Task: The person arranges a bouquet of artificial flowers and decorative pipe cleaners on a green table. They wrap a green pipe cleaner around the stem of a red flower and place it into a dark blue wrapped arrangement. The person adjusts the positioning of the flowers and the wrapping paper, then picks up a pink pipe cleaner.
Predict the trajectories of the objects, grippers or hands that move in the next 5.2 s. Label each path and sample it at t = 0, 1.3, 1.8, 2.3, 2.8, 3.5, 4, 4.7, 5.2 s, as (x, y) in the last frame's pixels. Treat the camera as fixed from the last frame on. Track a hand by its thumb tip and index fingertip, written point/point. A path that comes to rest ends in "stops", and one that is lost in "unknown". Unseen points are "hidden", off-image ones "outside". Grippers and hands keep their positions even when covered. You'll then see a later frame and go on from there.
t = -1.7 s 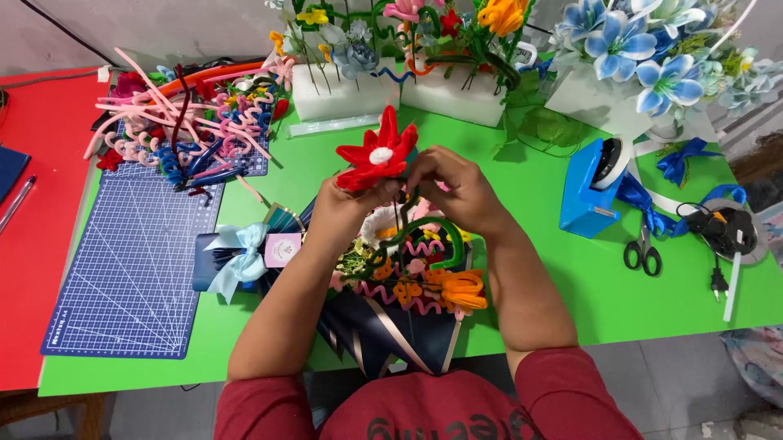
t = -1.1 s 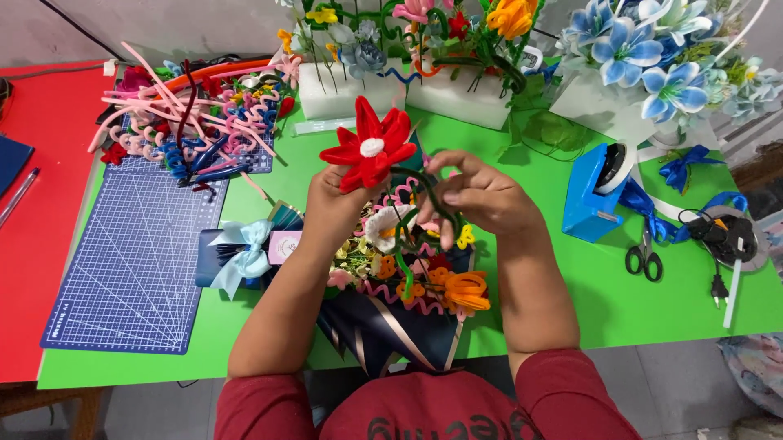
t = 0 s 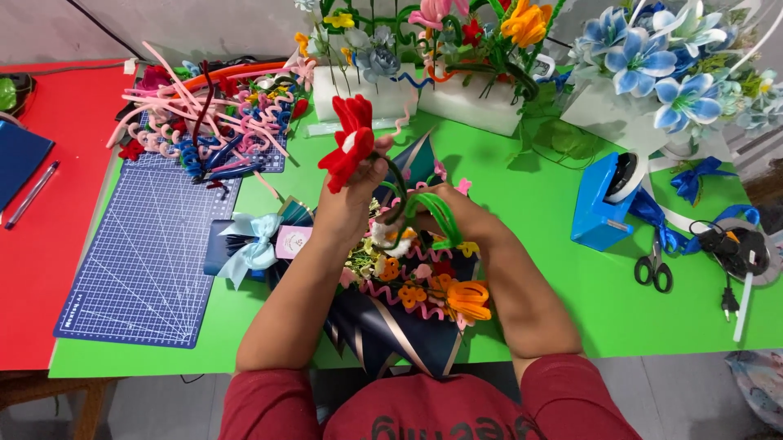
red pipe-cleaner flower with stem: (350, 145) (328, 123) (327, 131) (323, 138) (332, 118) (332, 120) (364, 126) (390, 135) (357, 121)
dark green wavy pipe cleaner: (398, 196) (344, 223) (354, 220) (364, 192) (314, 211) (291, 212) (306, 216) (317, 248) (305, 228)
left hand: (384, 155)/(380, 140) (360, 150)/(357, 135) (363, 146)/(367, 132) (362, 151)/(363, 139) (357, 141)/(368, 146) (355, 150)/(359, 153) (382, 168)/(386, 165) (396, 182)/(389, 168) (368, 158)/(373, 158)
right hand: (408, 220)/(403, 221) (441, 229)/(428, 230) (412, 216)/(408, 222) (426, 201)/(432, 205) (423, 196)/(428, 199) (422, 185)/(401, 217) (430, 195)/(424, 208) (414, 216)/(415, 212) (418, 220)/(421, 216)

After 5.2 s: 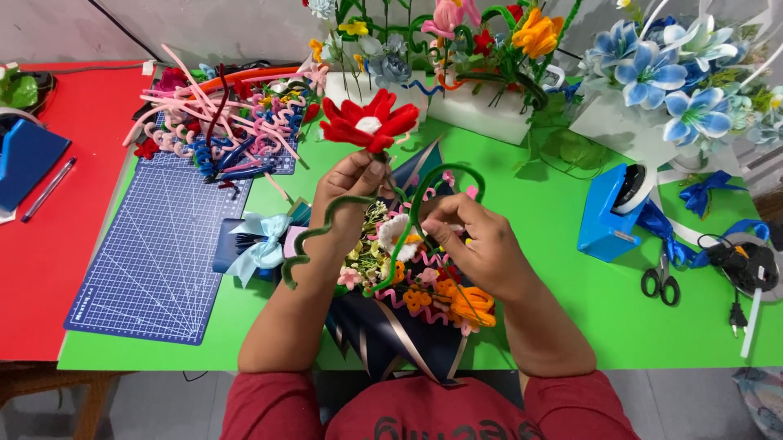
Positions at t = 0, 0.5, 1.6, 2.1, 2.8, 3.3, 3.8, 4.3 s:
red pipe-cleaner flower with stem: (369, 126) (373, 136) (440, 194) (411, 191) (364, 161) (355, 161) (405, 190) (404, 207)
dark green wavy pipe cleaner: (316, 230) (338, 234) (553, 229) (515, 197) (422, 213) (397, 233) (516, 240) (534, 228)
left hand: (379, 162)/(384, 163) (392, 166)/(396, 167) (437, 232)/(448, 225) (429, 228)/(440, 224) (405, 179)/(407, 172) (383, 171)/(382, 159) (409, 213)/(414, 200) (413, 228)/(425, 206)
right hand: (427, 225)/(429, 221) (508, 187)/(520, 194) (473, 214)/(490, 206) (457, 197)/(471, 185) (406, 223)/(401, 221) (403, 247)/(394, 221) (491, 224)/(492, 222) (499, 234)/(498, 227)

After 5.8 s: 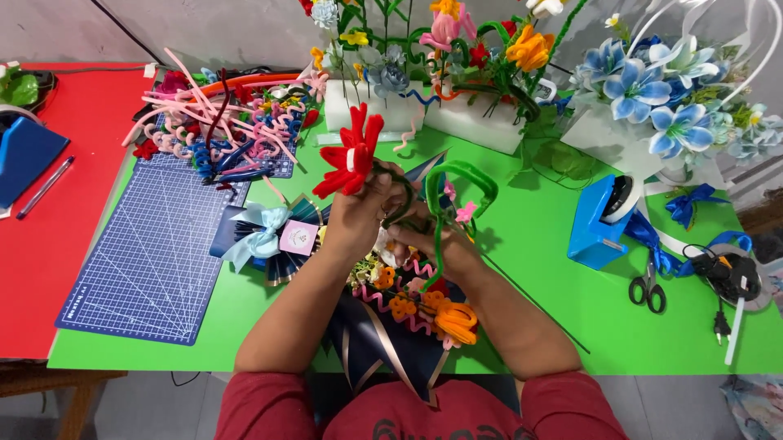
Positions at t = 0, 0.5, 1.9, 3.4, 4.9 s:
red pipe-cleaner flower with stem: (350, 156) (340, 160) (329, 164) (338, 177) (332, 186)
dark green wavy pipe cleaner: (404, 205) (392, 207) (389, 199) (392, 207) (382, 207)
left hand: (393, 177)/(394, 169) (374, 169)/(378, 165) (364, 169)/(375, 166) (380, 174)/(388, 176) (364, 176)/(376, 176)
right hand: (389, 228)/(388, 231) (385, 239)/(379, 229) (382, 219)/(384, 224) (374, 233)/(372, 246) (380, 249)/(388, 255)

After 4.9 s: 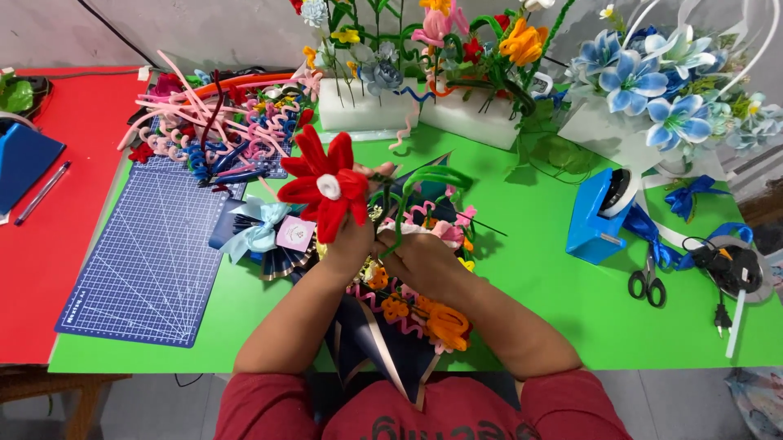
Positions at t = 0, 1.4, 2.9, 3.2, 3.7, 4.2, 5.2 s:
red pipe-cleaner flower with stem: (327, 186) (307, 182) (350, 176) (314, 181) (311, 155) (313, 178) (334, 175)
dark green wavy pipe cleaner: (378, 205) (375, 203) (426, 217) (412, 211) (387, 221) (385, 204) (447, 207)
left hand: (359, 175)/(370, 175) (342, 172)/(352, 172) (384, 192)/(384, 196) (354, 180)/(365, 184) (347, 171)/(350, 167) (359, 177)/(357, 170) (385, 189)/(382, 186)
right hand: (377, 248)/(385, 253) (375, 230)/(379, 254) (443, 171)/(429, 195) (416, 209)/(417, 232) (386, 242)/(410, 266) (385, 220)/(407, 250) (433, 200)/(461, 220)

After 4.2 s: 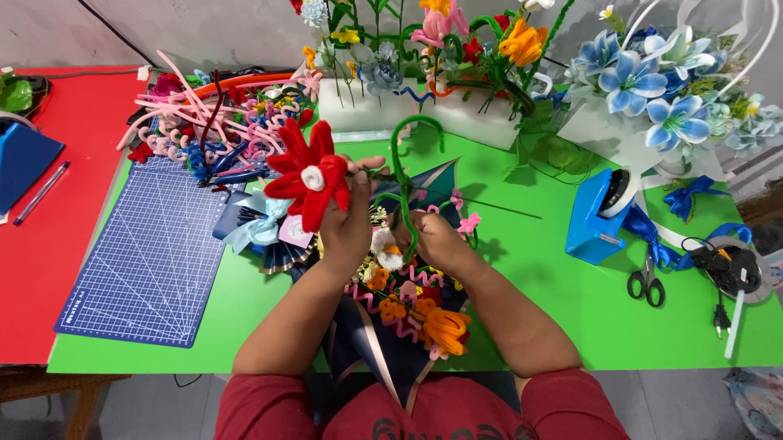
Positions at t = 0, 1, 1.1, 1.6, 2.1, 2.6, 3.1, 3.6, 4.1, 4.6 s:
red pipe-cleaner flower with stem: (312, 177) (334, 174) (338, 163) (316, 192) (312, 202) (297, 192) (281, 210) (301, 192) (311, 200) (276, 202)
dark green wavy pipe cleaner: (384, 203) (446, 206) (443, 209) (437, 215) (451, 199) (437, 231) (402, 211) (439, 236) (430, 256) (406, 213)
left hand: (358, 176)/(356, 169) (384, 188)/(381, 185) (386, 186)/(379, 181) (414, 194)/(371, 184) (410, 203)/(374, 199) (397, 218)/(362, 200) (385, 192)/(344, 191) (400, 212)/(367, 201) (404, 239)/(375, 222) (388, 198)/(344, 192)
right hand: (384, 219)/(406, 249) (432, 199)/(459, 219) (427, 203)/(455, 222) (423, 208)/(451, 223) (461, 193)/(477, 204) (470, 232)/(466, 244) (404, 227)/(400, 243) (462, 253)/(456, 248) (475, 242)/(471, 250) (410, 233)/(421, 246)

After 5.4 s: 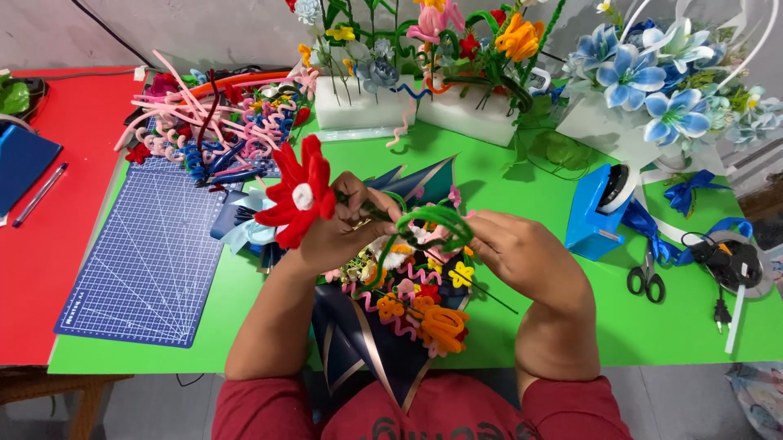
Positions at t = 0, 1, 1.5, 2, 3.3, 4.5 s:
red pipe-cleaner flower with stem: (301, 196) (284, 189) (279, 179) (272, 198) (281, 192) (270, 205)
dark green wavy pipe cleaner: (422, 242) (412, 215) (409, 231) (405, 202) (406, 218) (399, 196)
left hand: (394, 222)/(362, 207) (386, 200)/(349, 194) (382, 216)/(346, 196) (377, 182)/(368, 186) (383, 198)/(356, 201) (371, 186)/(353, 189)
right hand: (469, 238)/(470, 240) (449, 220)/(456, 221) (439, 229)/(443, 243) (425, 228)/(429, 230) (434, 223)/(453, 241) (442, 195)/(426, 201)

